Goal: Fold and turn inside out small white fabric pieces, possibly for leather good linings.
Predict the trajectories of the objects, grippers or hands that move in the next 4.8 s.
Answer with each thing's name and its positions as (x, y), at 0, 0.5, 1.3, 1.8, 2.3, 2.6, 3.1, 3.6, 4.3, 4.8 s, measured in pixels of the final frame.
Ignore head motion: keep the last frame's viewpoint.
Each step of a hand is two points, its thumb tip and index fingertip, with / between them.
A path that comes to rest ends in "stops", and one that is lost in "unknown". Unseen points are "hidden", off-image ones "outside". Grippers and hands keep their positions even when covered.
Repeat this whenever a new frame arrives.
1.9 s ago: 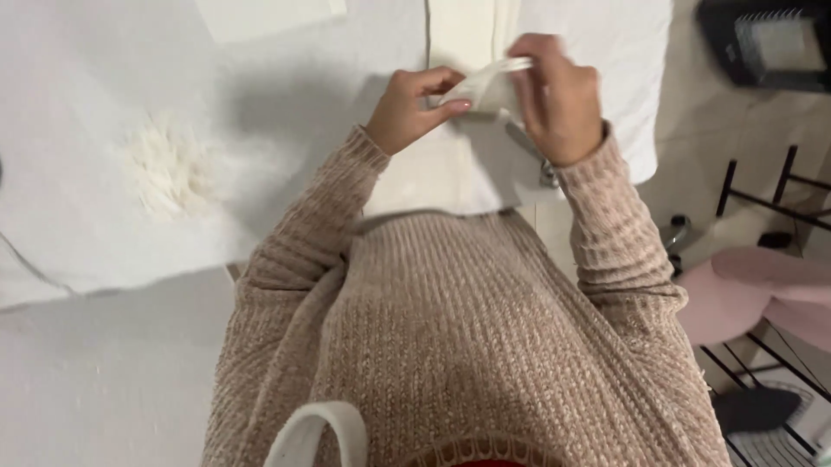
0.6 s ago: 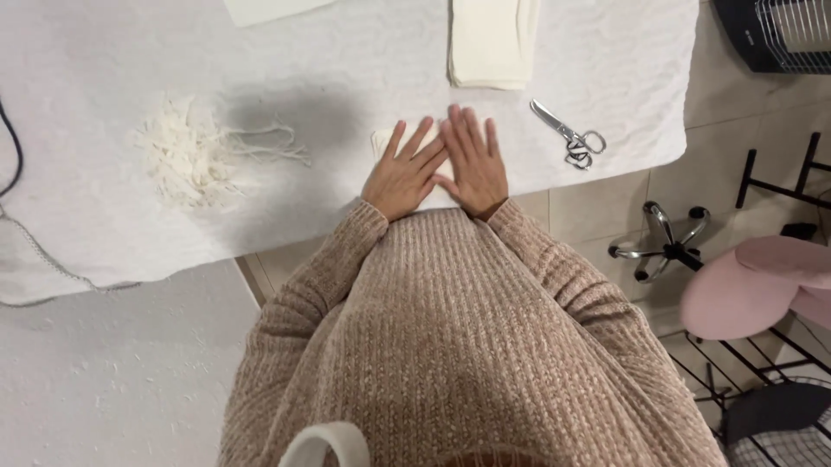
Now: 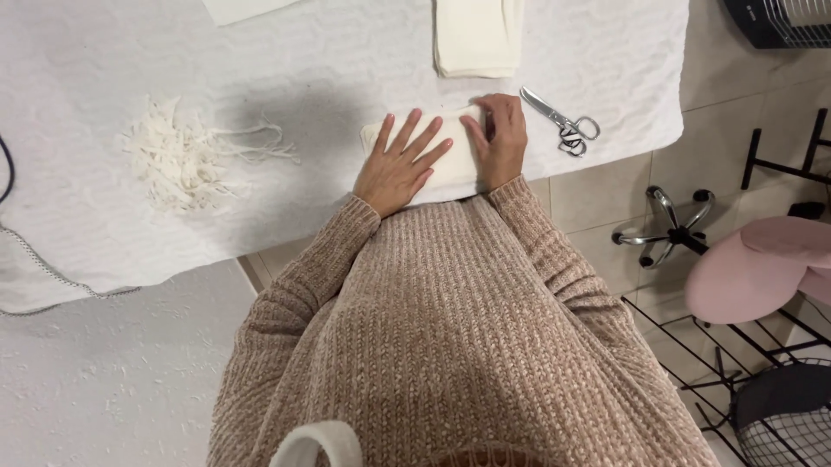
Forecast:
cream fabric pouch: (435, 149) (451, 141) (542, 35) outside outside outside outside outside (495, 68) (495, 68)
white fabric pouch: (249, 8) (249, 8) (249, 8) (249, 8) (249, 8) (249, 8) (249, 8) outside (429, 0) (478, 97)
stack of cream fabric pouches: (478, 36) (478, 36) (478, 36) (478, 36) outside outside outside outside (492, 71) (492, 71)
left hand: (433, 168)/(452, 139) (452, 139)/(448, 85) outside outside outside outside outside outside (426, 19)/outside (469, 73)/(459, 78)
right hand: (458, 117)/(474, 103) (498, 143)/(503, 130) (517, 79)/(523, 61) (549, 3)/outside outside outside outside outside outside outside

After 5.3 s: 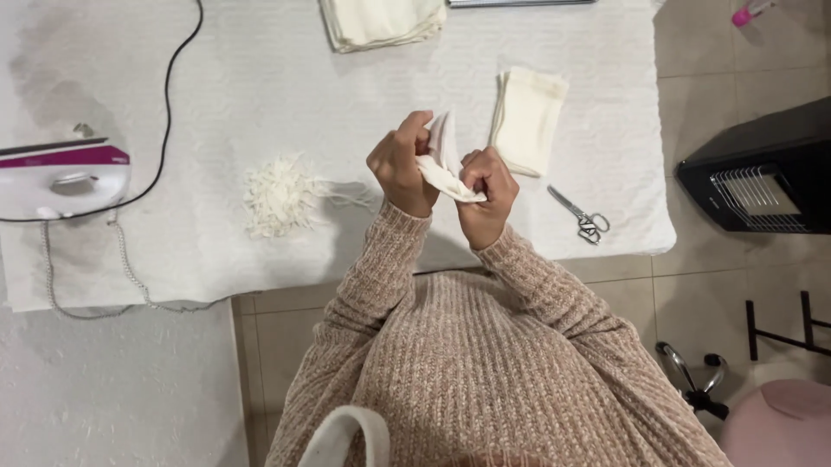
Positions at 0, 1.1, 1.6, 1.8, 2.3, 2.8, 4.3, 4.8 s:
white fabric pouch: (444, 166) (428, 185) (450, 190) (442, 178) (456, 191) (449, 197) (433, 186) (425, 190)
left hand: (448, 123)/(425, 110) (389, 171)/(406, 175) (407, 180)/(420, 178) (397, 180)/(404, 180) (410, 184)/(445, 182) (420, 179)/(468, 197) (376, 177)/(388, 170) (365, 174)/(391, 175)
right hand: (448, 173)/(464, 185) (463, 188)/(428, 172) (508, 188)/(452, 188) (502, 174)/(448, 164) (491, 164)/(454, 179) (446, 190)/(453, 235) (492, 149)/(461, 156) (485, 175)/(466, 180)

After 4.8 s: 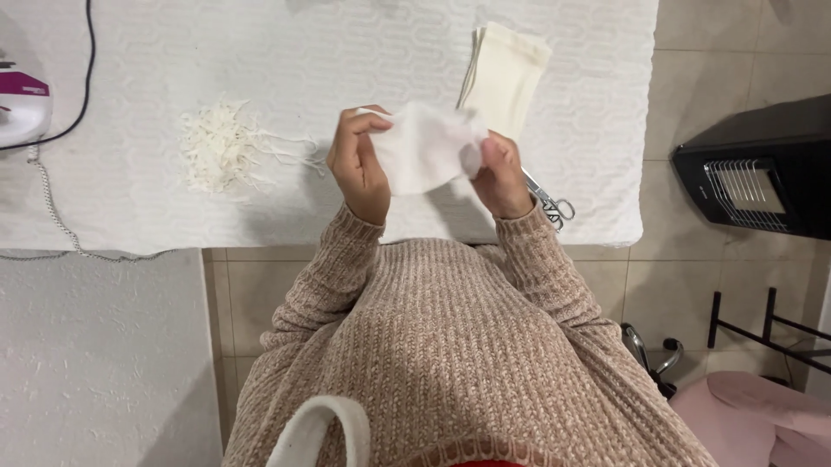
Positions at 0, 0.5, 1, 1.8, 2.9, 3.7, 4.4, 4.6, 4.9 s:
white fabric pouch: (426, 148) (416, 167) (413, 188) (416, 186) (417, 185) (418, 182) (430, 186) stops
left hand: (362, 123)/(390, 127) (356, 148)/(373, 150) (437, 181)/(445, 170) (312, 145)/(292, 129) (393, 176)/(378, 161) (435, 203)/(435, 169) (433, 183)/(421, 150) (451, 170)/(433, 156) (451, 176)/(448, 170)
right hand: (488, 140)/(466, 143) (459, 165)/(457, 152) (446, 186)/(443, 177) (448, 184)/(448, 188) (451, 167)/(451, 143) (453, 173)/(466, 159) (461, 165)/(462, 166) (456, 173)/(455, 166) (456, 176)/(454, 174)

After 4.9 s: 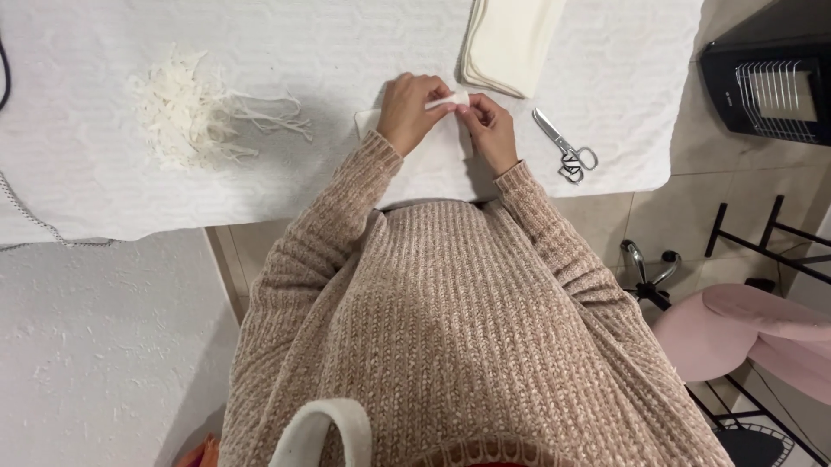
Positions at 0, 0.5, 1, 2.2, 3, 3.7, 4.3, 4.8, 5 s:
white fabric pouch: (428, 135) (441, 133) (440, 141) (550, 3) (541, 18) stops
white fabric pouch: hidden hidden hidden outside outside (384, 52) (386, 61) (385, 84) (383, 67)
left hand: (451, 108)/(448, 100) (458, 131)/(456, 113) (379, 94)/(389, 65) outside outside (419, 139)/(414, 120) (404, 126)/(410, 122) (368, 58)/(369, 50) (411, 108)/(411, 110)
right hand: (457, 109)/(455, 106) (461, 129)/(465, 116) (469, 139)/(474, 134) (532, 7)/outside outside (432, 124)/(441, 101) (419, 92)/(431, 77) (381, 100)/(405, 109) (394, 75)/(427, 48)

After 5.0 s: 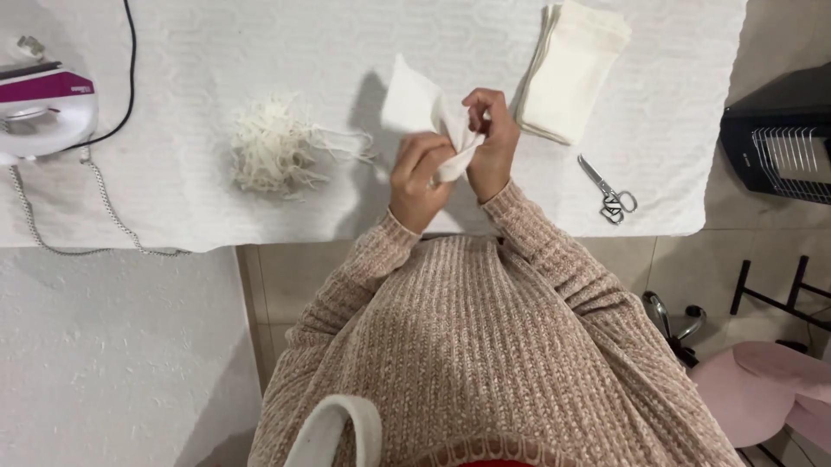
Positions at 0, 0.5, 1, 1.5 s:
white fabric pouch: (431, 117) (436, 124) (432, 129) (434, 143)
left hand: (454, 150)/(454, 151) (410, 98)/(413, 95) (447, 95)/(424, 61) (432, 111)/(416, 100)
right hand: (441, 123)/(470, 102) (430, 159)/(454, 168) (429, 162)/(423, 157) (438, 160)/(446, 159)

